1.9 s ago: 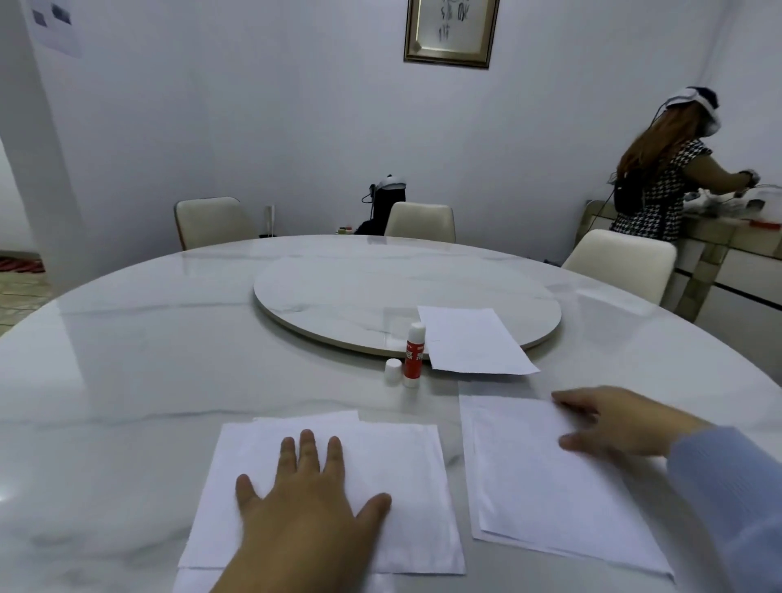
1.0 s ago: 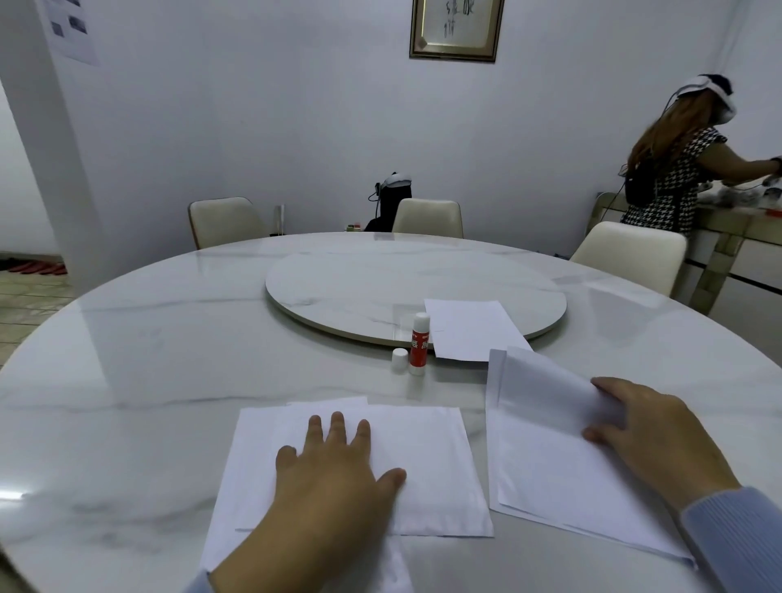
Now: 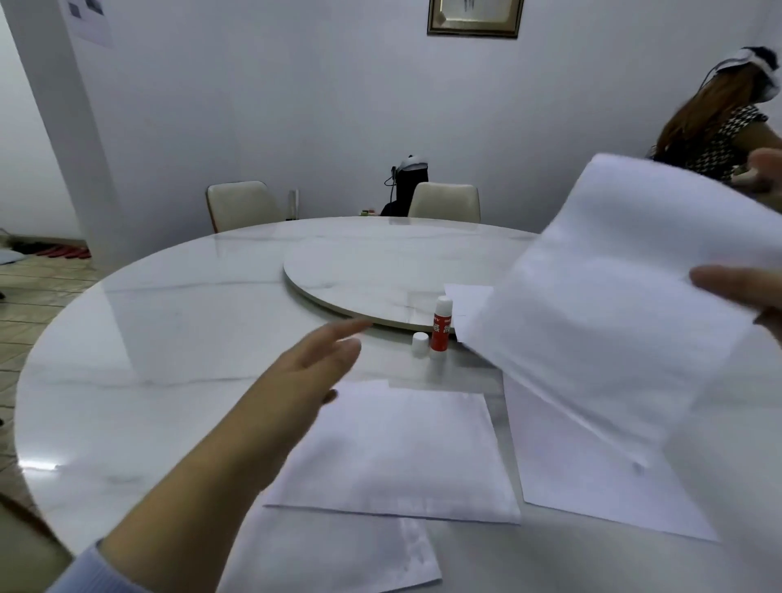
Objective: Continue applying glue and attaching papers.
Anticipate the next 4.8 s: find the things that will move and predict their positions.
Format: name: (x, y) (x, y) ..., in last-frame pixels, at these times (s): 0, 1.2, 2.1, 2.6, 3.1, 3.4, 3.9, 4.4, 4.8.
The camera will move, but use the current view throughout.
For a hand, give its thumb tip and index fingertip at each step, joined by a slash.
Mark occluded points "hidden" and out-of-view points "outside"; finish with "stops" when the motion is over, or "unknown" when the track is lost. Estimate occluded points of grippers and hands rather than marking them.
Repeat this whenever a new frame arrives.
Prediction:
white paper sheet: (623, 300) (399, 429) (402, 442) (403, 453) (398, 450) (402, 450) (465, 455) (514, 259) (494, 302)
left hand: (374, 333)/(379, 306) (333, 430)/(333, 414) (330, 454)/(330, 432) (384, 410)/(373, 358) (379, 427)/(345, 371) (376, 416)/(325, 368) (324, 367)/(322, 355) (370, 417)/(351, 369) (371, 417)/(350, 368)
right hand: (666, 296)/(698, 207) (462, 461)/(465, 438) (468, 485)/(471, 448) (437, 408)/(437, 364) (425, 429)/(447, 379) (419, 426)/(447, 364) (512, 445)/(484, 382) (546, 287)/(544, 262) (515, 324)/(517, 300)

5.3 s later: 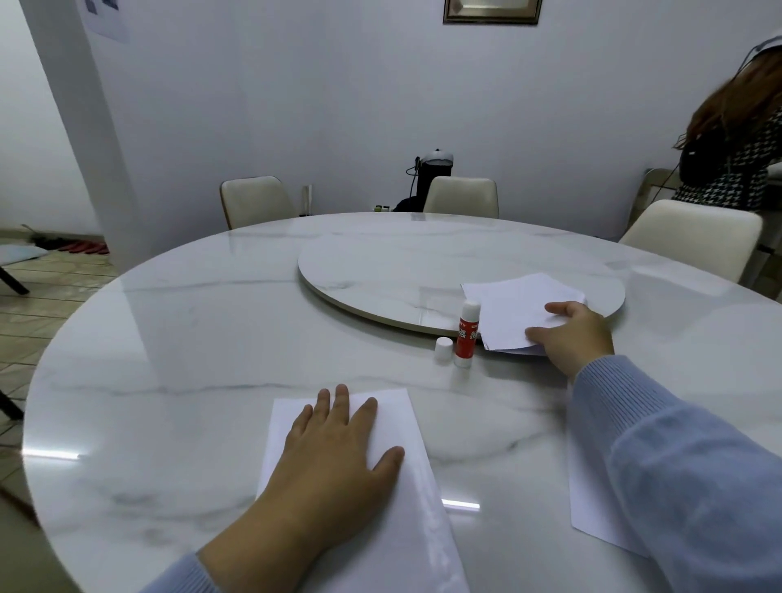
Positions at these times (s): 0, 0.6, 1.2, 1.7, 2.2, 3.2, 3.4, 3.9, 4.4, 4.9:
red and white glue stick: (467, 334) (467, 334) (463, 318) (425, 355) (484, 496) (434, 376) (434, 380) (497, 383) (450, 365) (426, 389)
white paper sheet: (357, 495) (357, 495) (380, 473) (380, 476) (380, 476) (339, 470) (340, 472) (342, 470) (375, 500) (372, 505)
left hand: (394, 433)/(372, 378) (393, 437)/(376, 380) (406, 411)/(392, 366) (395, 405)/(393, 364) (396, 406)/(392, 366) (421, 455)/(407, 393) (419, 452)/(407, 392) (413, 476)/(423, 407) (413, 466)/(411, 396) (407, 460)/(403, 395)
right hand: (528, 329)/(544, 305) (466, 330)/(491, 312) (447, 318)/(455, 306) (414, 360)/(423, 354) (469, 521)/(475, 500) (424, 359)/(426, 371) (420, 362)/(426, 375) (491, 352)/(486, 370) (439, 348)/(441, 361) (413, 366)/(421, 379)

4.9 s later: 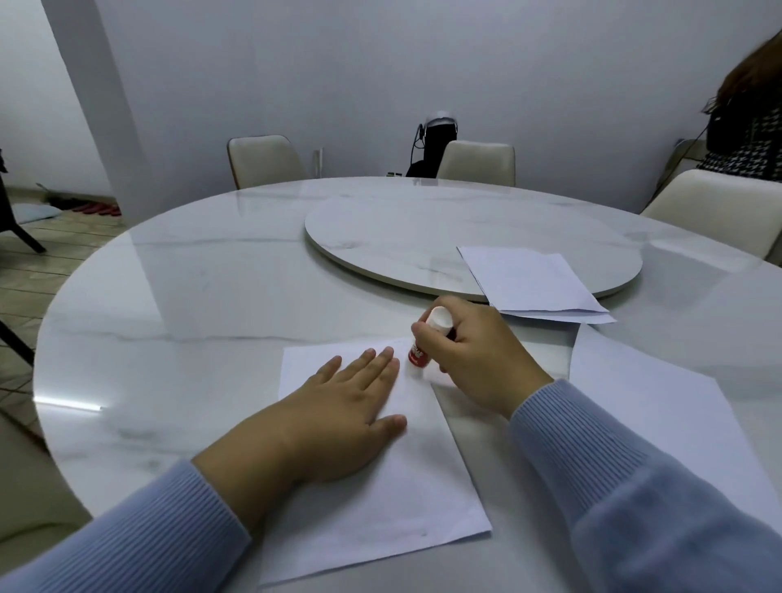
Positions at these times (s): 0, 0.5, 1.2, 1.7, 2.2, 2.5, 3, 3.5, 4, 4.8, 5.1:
red and white glue stick: (426, 341) (459, 462) (457, 330) (462, 396) (531, 266) (489, 293) (461, 296) stops
white paper sheet: (369, 450) (369, 450) (339, 422) (335, 423) (374, 441) (380, 436) stops
white paper sheet: (660, 410) (660, 410) (660, 410) (660, 410) (660, 410) (660, 410) (660, 410) (714, 459) outside (472, 415) (465, 423)
left hand: (404, 413)/(404, 352) (405, 414)/(409, 351) (420, 432)/(427, 363) (420, 435)/(423, 362) (463, 473)/(483, 385) (466, 475)/(488, 387) (455, 475)/(480, 387) (475, 467)/(494, 385) (501, 274)/(503, 230) (369, 396)/(376, 396) (368, 412)/(372, 406)
right hand: (414, 321)/(423, 335) (424, 437)/(424, 448) (449, 313)/(448, 323) (442, 372)/(446, 386) (534, 272)/(540, 257) (472, 303)/(486, 282) (446, 304)/(477, 266) (689, 433)/(663, 351) outside (537, 418)/(554, 327) (532, 429)/(535, 411)

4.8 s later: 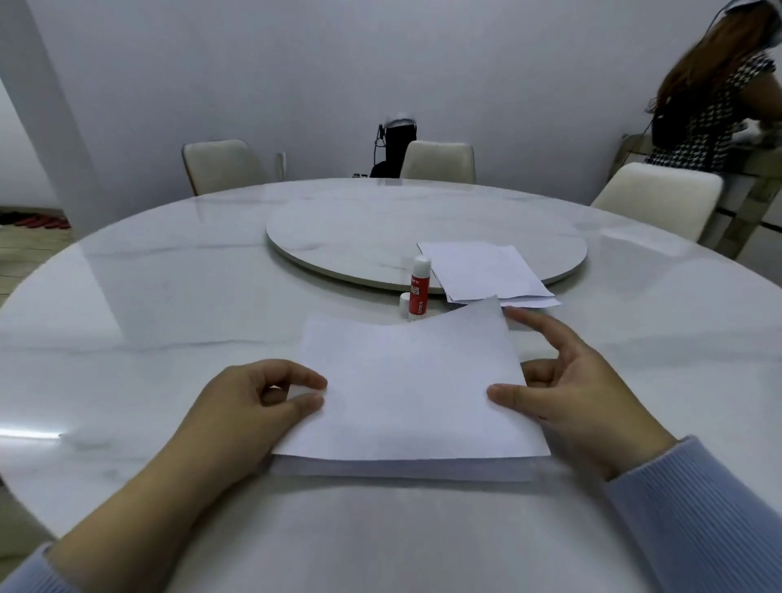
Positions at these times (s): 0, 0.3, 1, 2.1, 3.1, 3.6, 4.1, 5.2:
white paper sheet: (483, 271) (483, 271) (483, 271) (483, 271) (477, 264) (653, 149) (485, 258) (397, 391)
white paper sheet: (409, 389) (408, 399) (410, 405) (410, 412) (415, 421) stops
white paper sheet: (525, 302) (525, 302) (525, 302) (525, 302) (511, 295) hidden hidden hidden
left hand: (328, 387)/(334, 387) (328, 402)/(331, 396) (330, 412)/(336, 399) (381, 378)/(368, 328) (337, 336)/(328, 311) (317, 308)/(325, 291) (306, 285)/(321, 245) (320, 368)/(318, 369)
right hand: (485, 395)/(497, 310) (482, 405)/(484, 388) (482, 422)/(485, 404) (438, 379)/(453, 337) (482, 289)/(518, 280) (683, 142)/(690, 103) (592, 255)/(573, 216) (488, 408)/(491, 390)

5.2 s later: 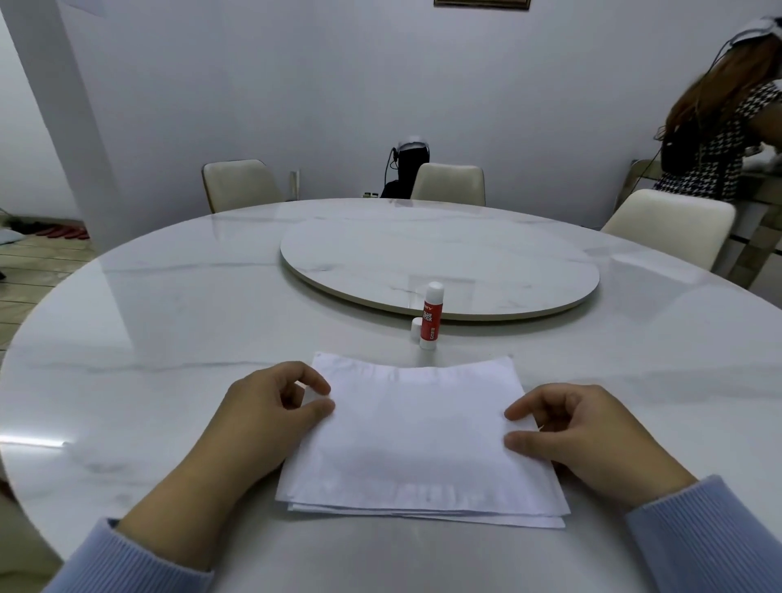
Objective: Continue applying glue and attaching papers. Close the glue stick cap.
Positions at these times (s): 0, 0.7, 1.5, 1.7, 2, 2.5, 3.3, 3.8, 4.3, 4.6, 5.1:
red and white glue stick: (431, 315) (431, 315) (431, 315) (431, 315) (442, 288) (433, 291) (428, 298) (433, 308) stops
white paper sheet: (418, 434) (422, 442) (436, 417) stops
left hand: (333, 396)/(331, 397) (326, 389)/(315, 365) (392, 313)/(369, 283) (446, 314)/(412, 288) (451, 281)/(443, 284) (432, 284)/(436, 271) (421, 287)/(436, 278) (427, 298)/(442, 284) (432, 302)/(447, 287) (427, 303)/(443, 286) (426, 302)/(442, 283)
right hand: (501, 443)/(505, 424) (504, 445)/(512, 408) (550, 325)/(549, 323) (557, 339)/(555, 336) (561, 329)/(555, 332) (428, 350)/(439, 325) (468, 321)/(412, 353) (446, 349)/(422, 348) (466, 319)/(417, 362) (459, 330)/(428, 353) (453, 346)/(438, 351)

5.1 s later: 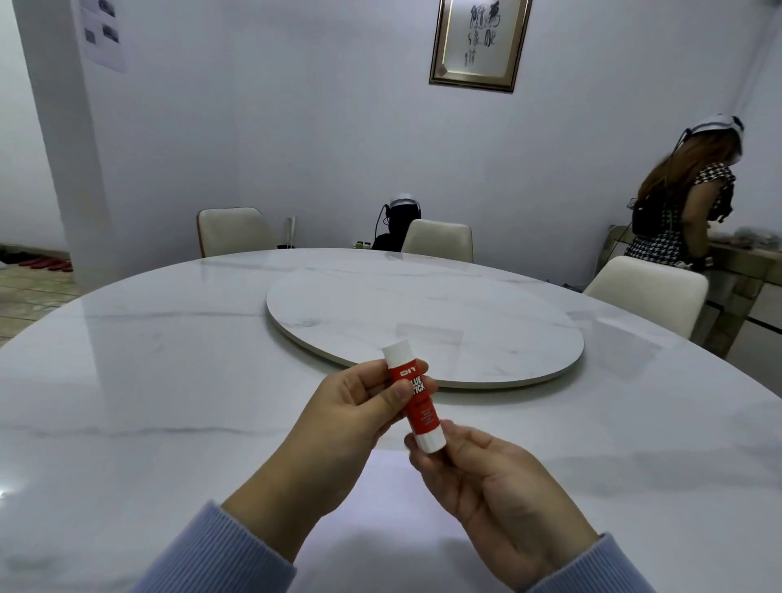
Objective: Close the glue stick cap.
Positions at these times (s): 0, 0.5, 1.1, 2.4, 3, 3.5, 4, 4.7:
red and white glue stick: (414, 396) (380, 371) (374, 381) (409, 414) stops
left hand: (406, 382)/(424, 360) (371, 350)/(392, 342) (370, 364)/(394, 360) (405, 395)/(425, 398) (399, 389)/(425, 394) (404, 391)/(426, 395) (404, 391)/(429, 393) (399, 387)/(426, 391)
right hand: (433, 428)/(417, 431) (416, 452)/(434, 401) (405, 398)/(385, 386) (411, 359)/(405, 345) (426, 361)/(412, 345) (423, 364)/(414, 350) (426, 363)/(413, 346) (416, 354)/(406, 344)

